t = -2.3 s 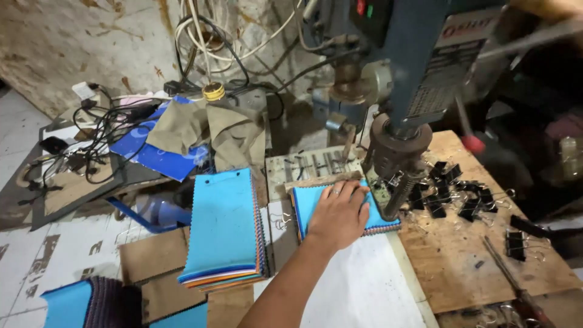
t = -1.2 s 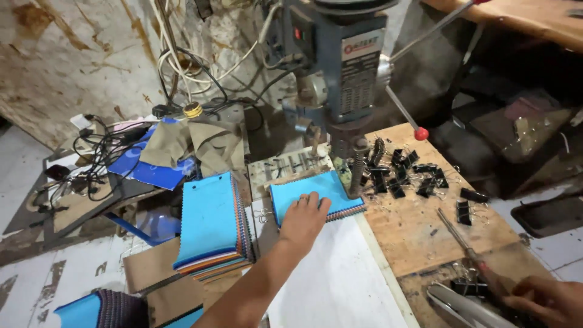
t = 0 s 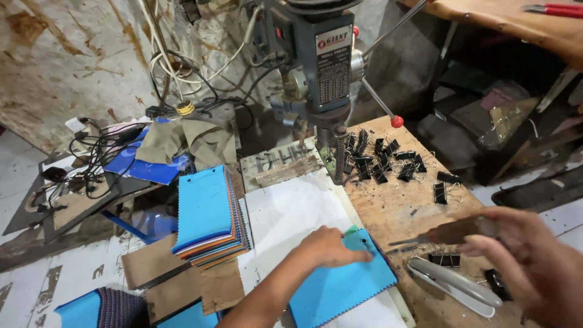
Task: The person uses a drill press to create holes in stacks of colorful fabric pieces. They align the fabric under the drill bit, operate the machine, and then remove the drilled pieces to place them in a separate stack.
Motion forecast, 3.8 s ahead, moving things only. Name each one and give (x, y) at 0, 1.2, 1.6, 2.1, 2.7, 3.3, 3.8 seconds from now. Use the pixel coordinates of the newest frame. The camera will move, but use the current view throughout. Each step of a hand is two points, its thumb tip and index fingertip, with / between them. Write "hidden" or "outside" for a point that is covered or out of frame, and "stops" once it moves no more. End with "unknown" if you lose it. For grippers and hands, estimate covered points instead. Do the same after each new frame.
screwdriver with brown handle: (442, 235) (414, 249) (413, 252) (410, 255) (391, 261) (383, 277) (380, 265)
left hand: (376, 256)/(338, 257) (372, 230)/(338, 230) (369, 235)/(349, 235) (370, 234)/(352, 234) (368, 236)/(357, 238) (359, 228)/(357, 238) (354, 226)/(349, 232)
right hand: (471, 245)/(481, 213) (442, 268)/(434, 236) (443, 274)/(434, 238) (431, 283)/(424, 239) (402, 289)/(391, 247) (399, 317)/(385, 276) (385, 297)/(379, 257)

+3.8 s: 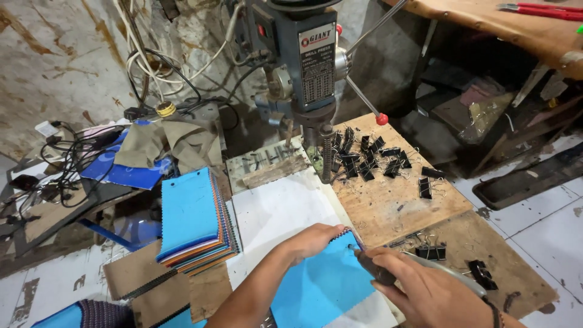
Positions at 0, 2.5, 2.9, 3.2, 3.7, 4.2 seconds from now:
screwdriver with brown handle: (370, 264) (448, 250) (439, 227) (442, 233) stops
left hand: (343, 224)/(339, 230) (348, 252)/(336, 223) (312, 263)/(302, 244) (307, 275)/(295, 260) (316, 290)/(297, 272) (303, 299)/(295, 256)
right hand: (375, 294)/(369, 255) (452, 319)/(459, 259) (462, 271)/(452, 264) (425, 216)/(404, 218) (342, 272)/(317, 233) (344, 270)/(336, 253)

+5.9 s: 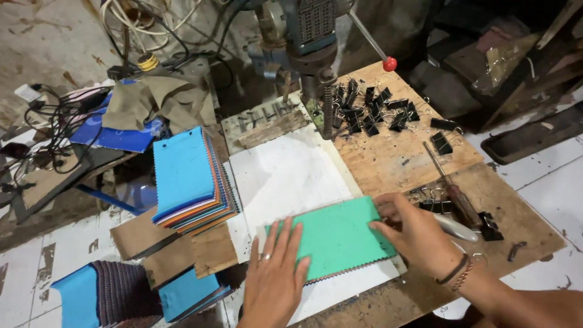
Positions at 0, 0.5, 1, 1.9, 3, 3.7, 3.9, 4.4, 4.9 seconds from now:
left hand: (310, 258)/(300, 223) (304, 266)/(291, 231) (337, 267)/(330, 224) (322, 271)/(310, 230) (320, 272)/(308, 232) (320, 273)/(307, 232) (318, 272)/(306, 231) (259, 249)/(252, 231) (305, 261)/(286, 232)
right hand: (374, 230)/(377, 204) (365, 227)/(372, 210) (373, 234)/(378, 234) (368, 225)/(375, 228) (371, 238)/(384, 248) (373, 235)/(384, 240) (378, 241)/(383, 234) (363, 216)/(369, 223) (362, 223)/(375, 208)

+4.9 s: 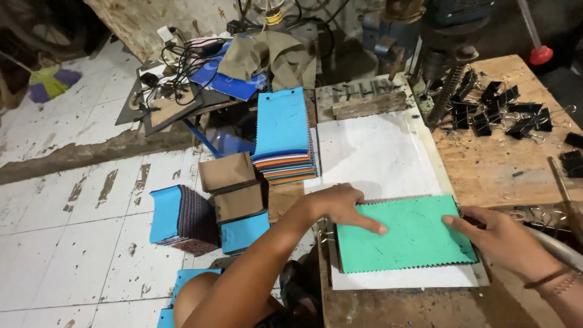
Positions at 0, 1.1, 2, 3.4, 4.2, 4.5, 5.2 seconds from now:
clipped fabric swatch stack with blue and green faces: (404, 233) (393, 227) (390, 223) (387, 220) (393, 139) (390, 128) (390, 125)
left hand: (384, 231)/(360, 204) (378, 206)/(372, 187) (333, 230)/(334, 213) (337, 256)/(336, 225) (351, 169)/(353, 142) (350, 156)/(352, 132) (356, 153)/(351, 128)
right hand: (446, 218)/(461, 209) (446, 219)/(444, 217) (445, 273)/(444, 242) (445, 258)/(443, 235) (440, 160)/(443, 140) (437, 147)/(439, 127) (443, 147)/(445, 124)

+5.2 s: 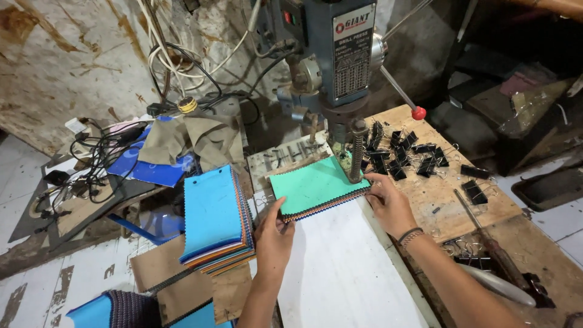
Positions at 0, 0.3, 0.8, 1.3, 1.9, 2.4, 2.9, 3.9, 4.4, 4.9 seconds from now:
left hand: (293, 222)/(283, 198) (291, 222)/(284, 199) (293, 222)/(284, 199) (293, 222)/(284, 198) (293, 221)/(285, 198) (330, 214)/(307, 182) (323, 217)/(306, 177) (349, 199)/(331, 163) stops
right hand: (370, 199)/(365, 178) (365, 198)/(369, 181) (376, 175)/(367, 169) (358, 154)/(350, 160) (352, 152)/(351, 160) (366, 156)/(356, 152) (358, 173)/(356, 166) (362, 172)/(359, 164) (477, 29)/(458, 40) outside

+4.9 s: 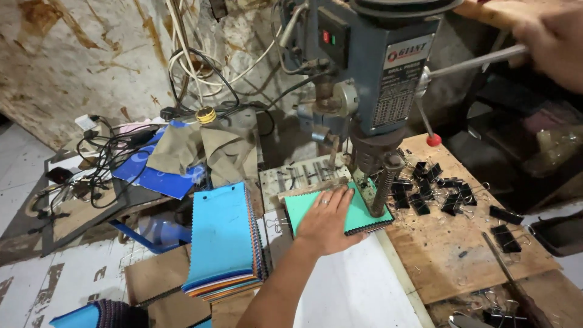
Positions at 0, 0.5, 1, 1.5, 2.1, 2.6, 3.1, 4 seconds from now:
clipped fabric swatch stack with blue and green faces: (337, 211) (337, 213) (336, 214) (337, 214) (338, 213) (369, 218) (369, 218) (340, 216)
drill press feed handle with red knobs: (428, 80) (429, 84) (426, 81) (425, 82) (424, 81) (463, 58) (449, 80) (423, 83)
left hand: (368, 234)/(351, 189) (366, 236)/(352, 190) (366, 236)/(352, 190) (366, 235)/(352, 190) (367, 236)/(352, 189) (515, 43)/(491, 20) (534, 20)/(492, 29) (353, 213)/(350, 196)
right hand: (524, 20)/(478, 0) (468, 146)/(487, 156) (444, 142)/(453, 144) (431, 141)/(441, 143) (425, 140)/(433, 143) (428, 150)/(430, 134) (509, 63)/(488, 54) (461, 54)/(491, 90)

